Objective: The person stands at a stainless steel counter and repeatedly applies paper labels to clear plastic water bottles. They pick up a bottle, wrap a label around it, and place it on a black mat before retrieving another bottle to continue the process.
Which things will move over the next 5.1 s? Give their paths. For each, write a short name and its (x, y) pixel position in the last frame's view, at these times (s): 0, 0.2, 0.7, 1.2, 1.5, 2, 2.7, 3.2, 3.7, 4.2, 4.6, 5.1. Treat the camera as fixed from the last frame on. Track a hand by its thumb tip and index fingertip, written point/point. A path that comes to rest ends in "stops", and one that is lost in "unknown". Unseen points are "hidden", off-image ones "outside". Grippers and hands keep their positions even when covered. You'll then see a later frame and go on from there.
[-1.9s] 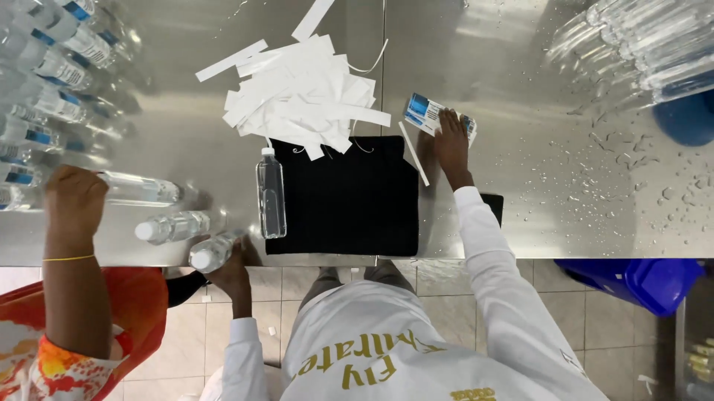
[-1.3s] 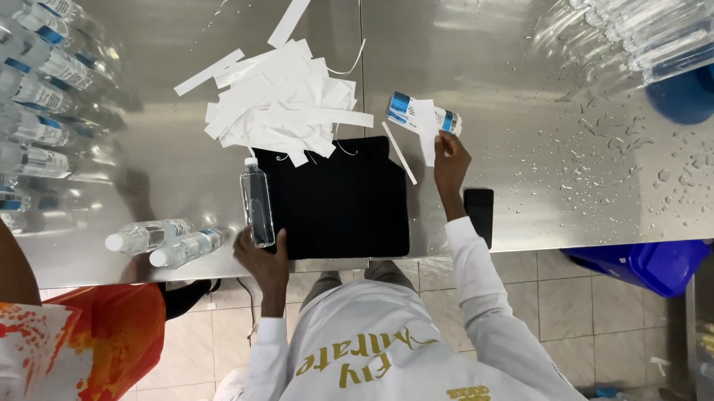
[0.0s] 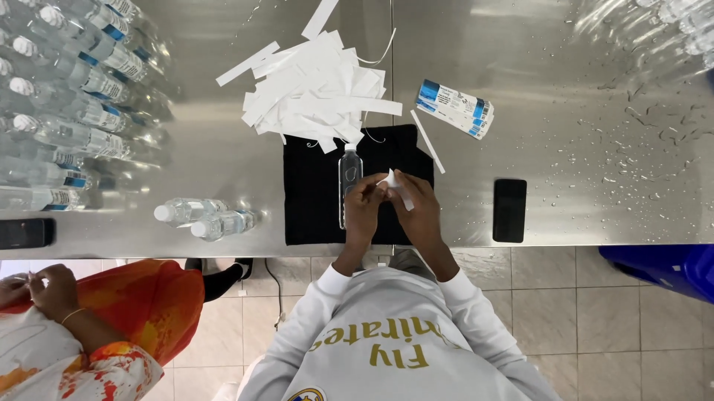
blue and white label: (397, 189) (398, 212) (396, 214) (376, 202) (394, 206) (393, 213) (493, 160) (367, 191) (370, 220) (361, 204) (352, 213) (351, 212)
left hand: (385, 184)/(386, 173) (385, 186)/(389, 179) (377, 191)/(387, 178) (364, 179)/(365, 163) (382, 190)/(373, 170) (374, 190)/(389, 204) (306, 100)/(292, 87) (357, 182)/(365, 184) (369, 213)/(365, 215) (347, 240)/(353, 233) (341, 218)/(341, 223) (339, 216)/(337, 225)
right hand: (391, 192)/(397, 172) (392, 191)/(394, 183) (413, 190)/(410, 184) (411, 195)/(409, 182) (404, 189)/(403, 185) (396, 195)/(390, 194) (519, 167)/(515, 158) (412, 213)/(400, 211) (412, 208)/(394, 200) (375, 201)/(380, 200) (367, 212)/(371, 212) (363, 211)/(368, 210)

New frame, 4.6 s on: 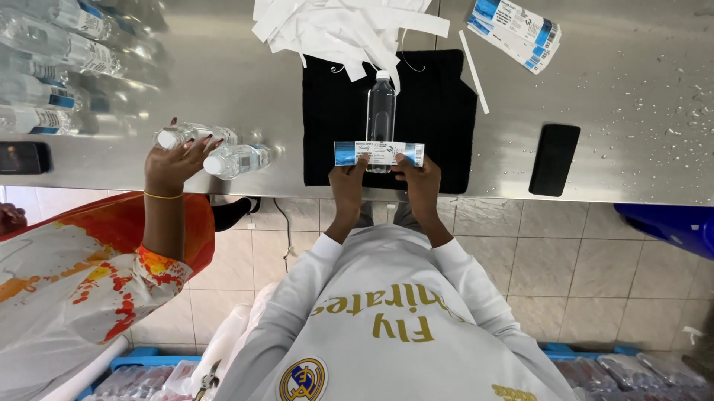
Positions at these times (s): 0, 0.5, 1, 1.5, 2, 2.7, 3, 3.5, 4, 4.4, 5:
clear water bottle: (380, 123) (380, 123) (377, 118) (364, 115) (331, 128) (238, 132) hidden hidden hidden hidden (232, 129)
clear water bottle: hidden hidden hidden hidden hidden hidden hidden outside outside outside (442, 153)
clear water bottle: hidden hidden hidden hidden hidden hidden hidden outside outside outside (420, 151)
clear water bottle: hidden hidden hidden hidden hidden hidden hidden outside outside outside (395, 152)
blue and white label: (379, 154) (379, 152) (363, 146) (357, 136) (339, 143) hidden hidden hidden hidden hidden hidden
left hand: (365, 158)/(365, 164) (363, 156)/(362, 166) (360, 147)/(360, 147) (336, 146)/(323, 136) (356, 158)/(327, 123) (308, 194)/(294, 186) (419, 126)/(413, 114) outside outside outside (415, 160)/(399, 146)
right hand: (398, 154)/(402, 153) (393, 151)/(397, 151) (389, 154)/(392, 138) (363, 133)/(360, 127) (331, 162)/(330, 112) (251, 150)/(238, 112) (453, 84)/(461, 42) outside outside outside (426, 179)/(423, 157)

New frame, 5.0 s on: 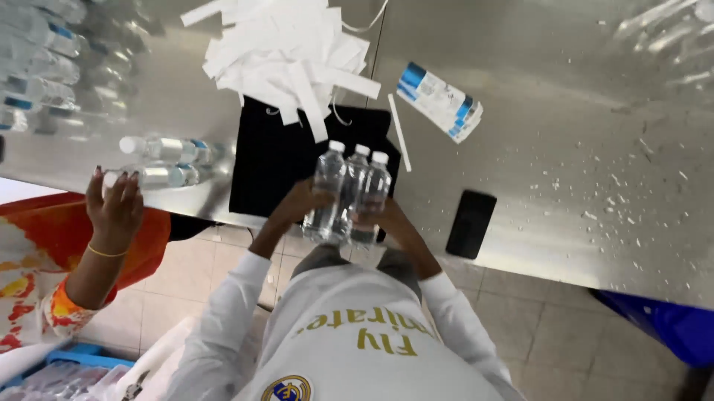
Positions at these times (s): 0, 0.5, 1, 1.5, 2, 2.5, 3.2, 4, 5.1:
clear water bottle: (371, 198) (343, 184) stops
clear water bottle: (351, 193) (298, 181) (301, 167) (297, 178) stops
clear water bottle: (325, 190) (253, 169) stops
blue and white label: hidden hidden (436, 87) (374, 165) (351, 174) (322, 213) (296, 199) (368, 145) (343, 194)
white backing strip: hidden hidden hidden hidden hidden hidden hidden (295, 105) (275, 100)
left hand: (339, 201)/(333, 185) (269, 172)/(228, 146) (313, 188)/(289, 158) (351, 143)/(350, 136) (345, 174)/(350, 165) (305, 181)/(314, 172) (280, 178)/(280, 155) (256, 82)/(275, 97) (319, 197)/(323, 193)
right hand: (350, 221)/(359, 199) (355, 176)/(382, 167) (440, 111)/(440, 98) (397, 173)/(397, 164) (347, 184)/(358, 162) (337, 188)/(339, 182) (319, 191)/(322, 184) (407, 172)/(404, 167) (369, 204)/(371, 211)

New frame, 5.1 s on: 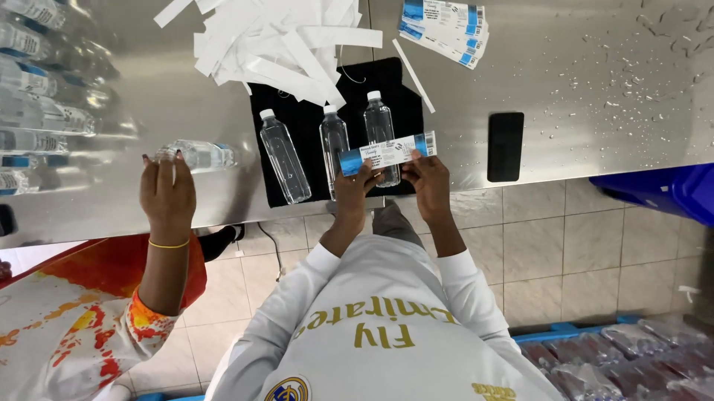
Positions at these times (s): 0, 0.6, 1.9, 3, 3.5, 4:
clear water bottle: (382, 137) (382, 137) (342, 141) (169, 183) stops
blue and white label: (387, 153) (388, 169) (336, 158) hidden hidden hidden
blue and white label: hidden hidden hidden (394, 82) (358, 154) (361, 187)
left hand: (368, 162)/(366, 159) (369, 174)/(344, 172) (339, 189)/(314, 161) (264, 184)/(249, 181) (344, 150)/(338, 138) (344, 162)/(348, 153)
right hand: (415, 154)/(418, 160) (407, 167)/(407, 172) (322, 184)/(324, 142) (407, 76)/(406, 63) (349, 159)/(354, 136) (360, 163)/(362, 156)

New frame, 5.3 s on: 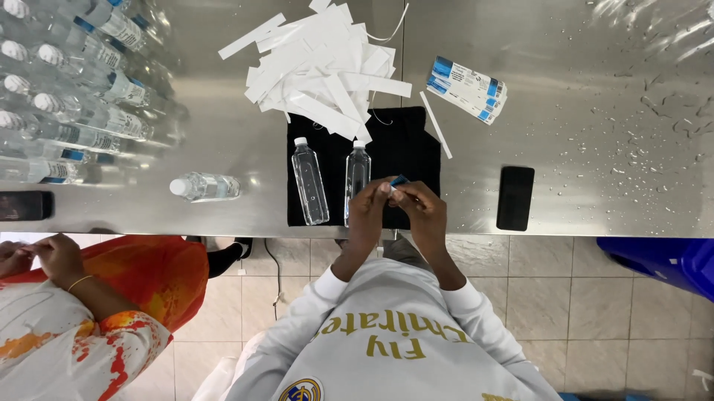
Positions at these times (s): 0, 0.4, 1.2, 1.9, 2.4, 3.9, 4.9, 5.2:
clear water bottle: (357, 182) (357, 182) (357, 182) (357, 182) (357, 182) (260, 223) (247, 192) (247, 192)
blue and white label: (396, 185) (439, 139) (359, 191) (357, 211) (357, 210) (271, 213) hidden hidden
blue and white label: hidden hidden hidden hidden hidden hidden (388, 181) (379, 193)
white backing strip: hidden (344, 111) (323, 117) (323, 117) (323, 117) (323, 117) hidden hidden
left hand: (386, 184)/(395, 176) (307, 100)/(317, 105) (340, 199)/(336, 196) (338, 212)/(332, 207) (342, 213)/(336, 210) (297, 208)/(258, 200) (368, 181)/(354, 162) (368, 190)/(367, 184)
right hand: (395, 193)/(393, 186) (478, 162)/(476, 159) (384, 203)/(376, 203) (373, 212)/(378, 210) (370, 211)/(377, 208) (378, 127)/(375, 110) (399, 179)/(397, 162) (382, 198)/(381, 182)

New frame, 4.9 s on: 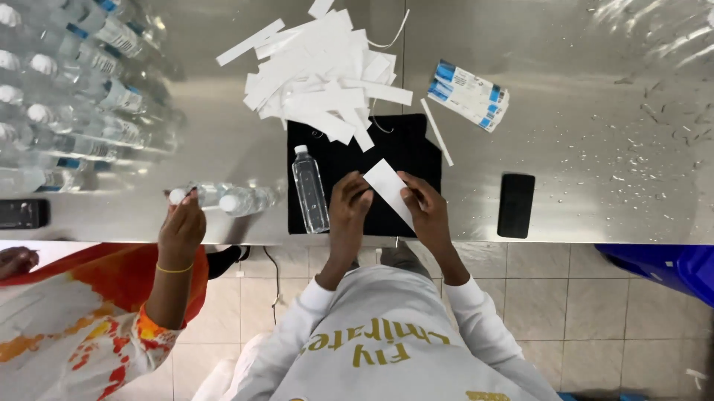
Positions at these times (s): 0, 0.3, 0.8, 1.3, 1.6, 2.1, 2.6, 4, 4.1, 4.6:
blue and white label: (392, 193) (382, 204) (382, 237) (393, 241) (371, 205) (375, 218) (393, 231) (481, 162) (481, 164) (302, 214)
left hand: (371, 193)/(357, 173) (372, 202)/(370, 195) (377, 215)/(377, 205) (389, 215)/(391, 206) (342, 190)/(342, 183) (378, 197)/(371, 181) (384, 202)/(389, 198) (293, 94)/(291, 98) (297, 95)/(280, 86) (296, 222)/(287, 214)
right hand: (403, 190)/(401, 173) (385, 210)/(385, 193) (377, 216)/(387, 201) (392, 215)/(390, 213) (424, 219)/(417, 217) (394, 204)/(391, 201) (393, 204)/(387, 208) (533, 183)/(527, 173) (510, 176)/(503, 168) (333, 170)/(330, 168)

